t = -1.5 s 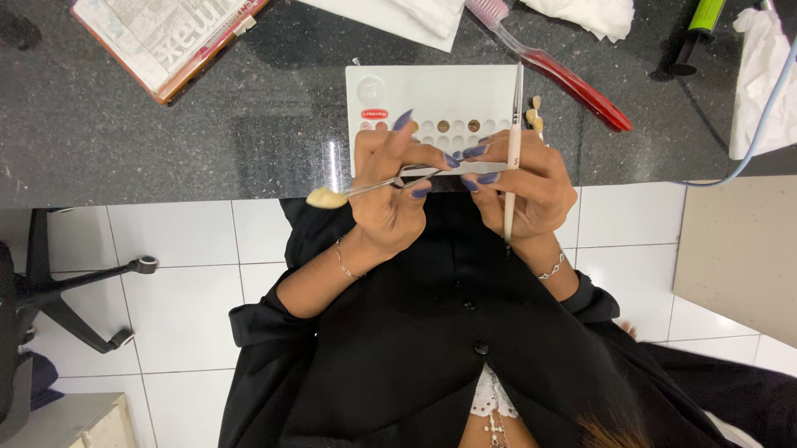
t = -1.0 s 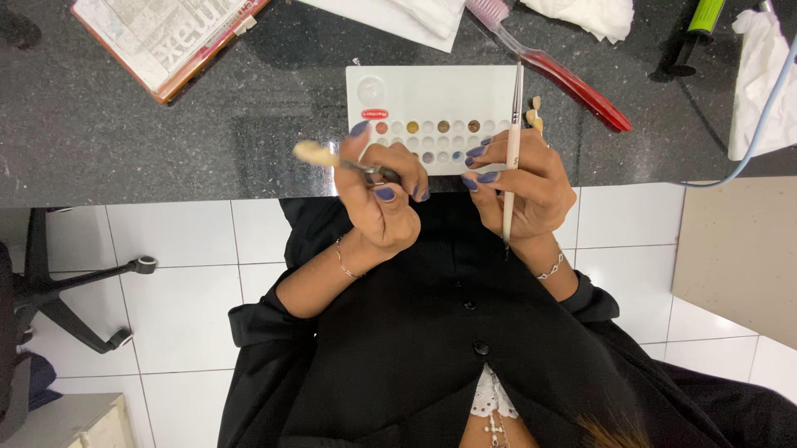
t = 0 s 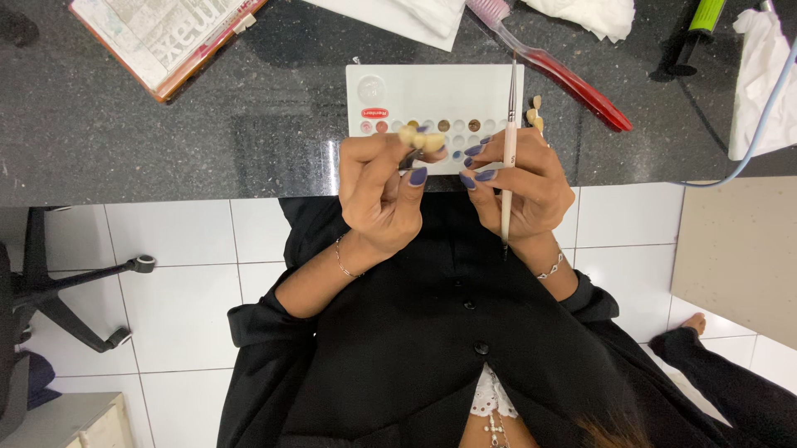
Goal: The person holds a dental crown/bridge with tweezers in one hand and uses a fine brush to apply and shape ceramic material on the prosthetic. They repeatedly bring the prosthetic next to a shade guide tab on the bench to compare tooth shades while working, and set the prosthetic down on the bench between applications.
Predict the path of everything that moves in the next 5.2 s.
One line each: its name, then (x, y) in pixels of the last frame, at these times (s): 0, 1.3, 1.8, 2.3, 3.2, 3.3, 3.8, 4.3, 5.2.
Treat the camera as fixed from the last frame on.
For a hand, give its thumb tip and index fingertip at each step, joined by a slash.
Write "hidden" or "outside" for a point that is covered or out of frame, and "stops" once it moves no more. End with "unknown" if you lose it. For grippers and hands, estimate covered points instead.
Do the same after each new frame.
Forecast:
curved metal tweezers: (408, 159) (416, 128) (445, 136) (440, 187) (261, 134) (258, 132) (281, 86) (308, 66) (317, 65)
ivory ceramic dental bridge: (422, 139) (386, 66) (428, 65) (454, 87) (371, 114) (371, 114) (394, 122) (399, 130) (401, 140)
fine white brush with black end: (509, 157) (492, 164) (511, 171) (578, 149) (495, 199) (494, 201) (526, 214) (514, 201) (522, 221)
left hand: (423, 167)/(411, 140) (436, 157)/(433, 127) (423, 164)/(457, 128) (452, 174)/(463, 160) (288, 132)/(246, 100) (288, 127)/(245, 97) (322, 84)/(265, 41) (343, 81)/(299, 24) (351, 82)/(300, 26)
right hand: (464, 175)/(494, 172) (437, 207)/(477, 187) (450, 200)/(493, 198) (538, 190)/(556, 165) (466, 202)/(456, 184) (462, 202)/(454, 183) (515, 223)/(497, 195) (495, 206)/(500, 202) (498, 223)/(489, 202)

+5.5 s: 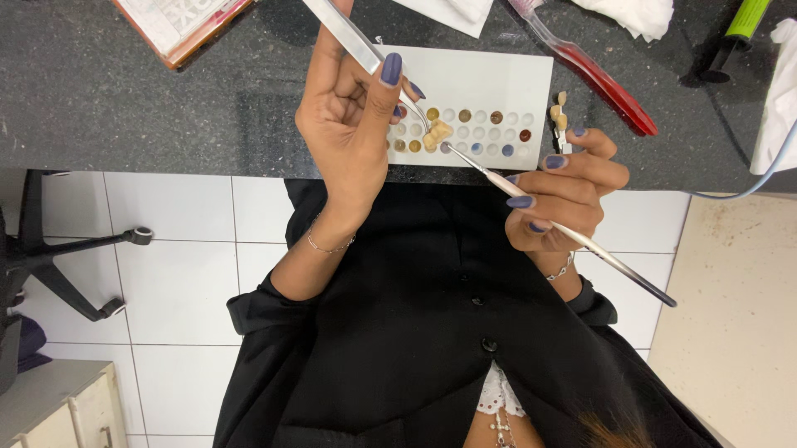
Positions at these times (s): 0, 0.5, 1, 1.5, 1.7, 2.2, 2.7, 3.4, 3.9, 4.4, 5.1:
curved metal tweezers: (361, 52) (363, 51) (284, 85) (294, 91) (291, 89) (285, 76) (319, 67) (328, 75) (330, 72) (330, 74) (309, 77)
ivory ceramic dental bridge: (437, 134) (434, 135) (397, 128) (401, 142) (399, 138) (387, 137) (397, 145) (398, 150) (400, 151) (397, 151) (390, 141)
fine white brush with black end: (550, 223) (552, 221) (533, 217) (499, 216) (494, 216) (494, 217) (500, 208) (516, 232) (511, 224) stops
left hand: (395, 75)/(346, 6) (396, 71)/(350, 9) (323, 86)/(282, 53) (331, 95)/(303, 71) (329, 94)/(303, 74) (323, 82)/(264, 39) (355, 87)/(304, 33) (359, 93)/(317, 42) (363, 92)/(318, 40) (362, 95)/(317, 42) (341, 85)/(291, 45)
right hand: (532, 221)/(520, 203) (524, 218)/(513, 197) (487, 207)/(483, 190) (448, 208)/(452, 191) (445, 208)/(450, 191) (443, 202)/(448, 187) (482, 212)/(489, 200) (490, 229)/(487, 207) (477, 218)/(476, 199) (483, 221)/(479, 202) (475, 217)/(477, 203)

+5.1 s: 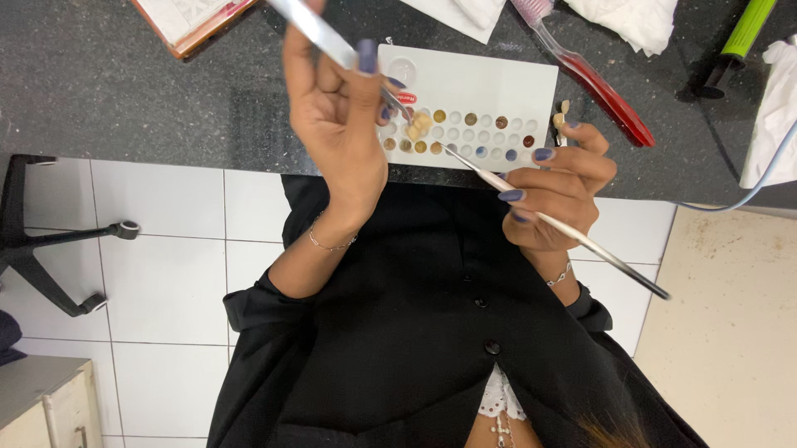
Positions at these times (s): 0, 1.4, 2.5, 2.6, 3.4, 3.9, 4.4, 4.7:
curved metal tweezers: (339, 50) (358, 53) (371, 53) (372, 53) (368, 54) (370, 52) (374, 56) (376, 58)
ivory ceramic dental bridge: (420, 126) (443, 118) stops
fine white brush with black end: (548, 219) (529, 222) (528, 214) stops
left hand: (373, 61)/(322, 13) (389, 71)/(301, 17) (397, 66)/(322, 9) (395, 67)/(321, 10) (396, 70)/(319, 12) (400, 74)/(325, 14) stops
right hand: (508, 209)/(506, 196) (488, 215)/(492, 197) (504, 221)/(505, 201) (508, 216)/(508, 198) stops

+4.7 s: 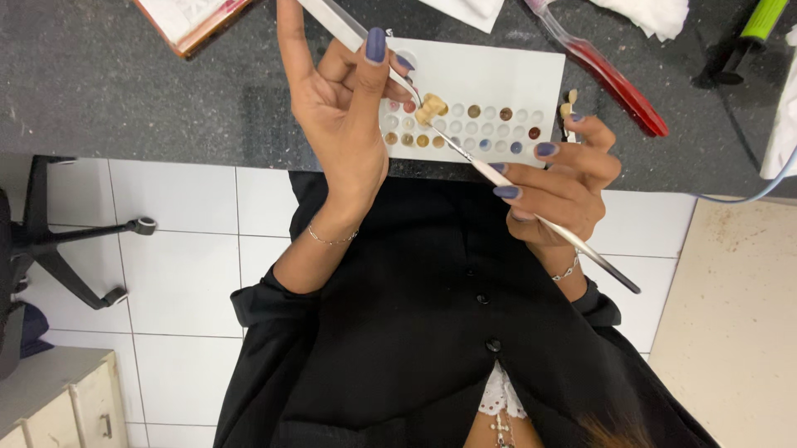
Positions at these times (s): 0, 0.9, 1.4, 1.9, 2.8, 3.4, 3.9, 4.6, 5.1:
curved metal tweezers: (354, 37) (366, 37) (369, 37) (369, 40) (367, 41) (367, 42) (377, 42) (384, 11) (388, 9)
ivory ceramic dental bridge: (431, 108) (441, 106) (447, 110) (445, 110) (441, 110) (439, 110) (438, 118) (446, 127) (451, 124)
fine white brush with black end: (529, 204) (538, 198) (551, 202) (561, 202) (543, 201) (564, 194) (574, 209) (667, 221) (662, 228)
left hand: (378, 57)/outside (394, 56)/outside (399, 59)/outside (402, 53)/outside (398, 53)/outside (394, 58)/outside (406, 66)/(348, 3) (430, 56)/outside (432, 58)/outside
right hand: (501, 207)/(501, 189) (514, 203)/(513, 186) (523, 203)/(522, 186) (530, 194)/(529, 182) (509, 206)/(515, 186) (542, 185)/(530, 173) (540, 203)/(528, 186) (608, 228)/(599, 190) (615, 232)/(602, 191)

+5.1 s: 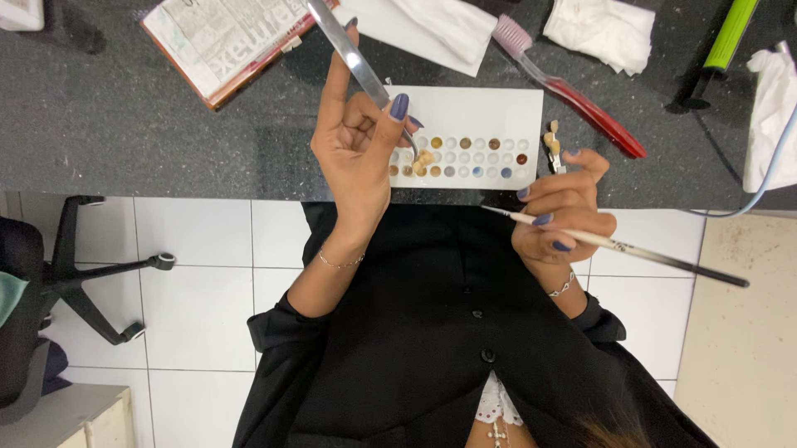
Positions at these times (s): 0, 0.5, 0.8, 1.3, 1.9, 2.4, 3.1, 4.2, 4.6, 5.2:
curved metal tweezers: (364, 75) (365, 73) (367, 69) (311, 95) (322, 91) (328, 98) (325, 99) (338, 105) stops
ivory ceramic dental bridge: (422, 162) (424, 168) (425, 166) (398, 152) (401, 158) (402, 172) (400, 171) (418, 171) stops
fine white brush with black end: (608, 244) (608, 225) (610, 208) (522, 195) (503, 206) (513, 208) (499, 214) (538, 215) (524, 219) (524, 213)
left hand: (402, 110)/(350, 45) (400, 110)/(353, 47) (404, 102)/(355, 38) (342, 101)/(288, 63) (353, 99)/(306, 62) (361, 110)/(321, 69) (355, 112)/(317, 73) (372, 116)/(344, 89) stops
right hand: (567, 249)/(558, 214) (558, 226)/(556, 197) (569, 209)/(564, 186) (479, 179)/(481, 177) (469, 196)/(465, 189) (471, 198)/(470, 195) (455, 204)/(457, 199) (499, 203)/(494, 200) (481, 209)/(478, 201) (478, 204)/(475, 197)

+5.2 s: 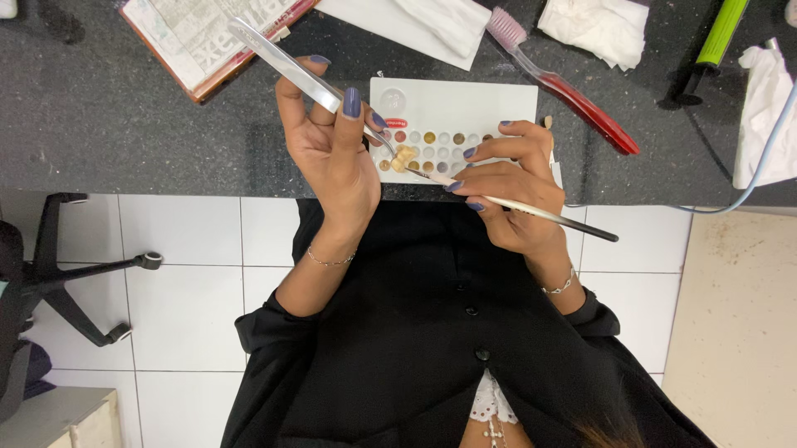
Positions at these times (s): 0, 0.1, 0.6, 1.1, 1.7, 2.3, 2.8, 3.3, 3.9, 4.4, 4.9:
curved metal tweezers: (318, 91) (319, 89) (310, 86) (315, 87) (349, 76) (355, 79) stops
ivory ceramic dental bridge: (403, 158) (405, 157) (398, 154) (400, 153) (412, 143) (416, 149) stops
fine white brush with black end: (508, 204) (510, 201) (506, 200) (509, 202) (534, 216) (529, 221) (520, 221) (521, 223) (518, 230) (516, 229) (571, 203)
left hand: (357, 100)/(321, 72) (358, 98)/(323, 70) (350, 98)/(316, 69) (355, 100)/(321, 71) (387, 102)/(355, 49) (391, 105)/(358, 51) stops
right hand: (462, 195)/(460, 187) (463, 194)/(461, 184) (459, 189)/(458, 184) (462, 197)/(463, 186) (520, 219)/(508, 202) (505, 218)/(493, 205) (492, 212)/(483, 202) (497, 229)/(489, 209) (489, 233)/(483, 213) (486, 230)/(482, 213) (561, 203)/(552, 179)

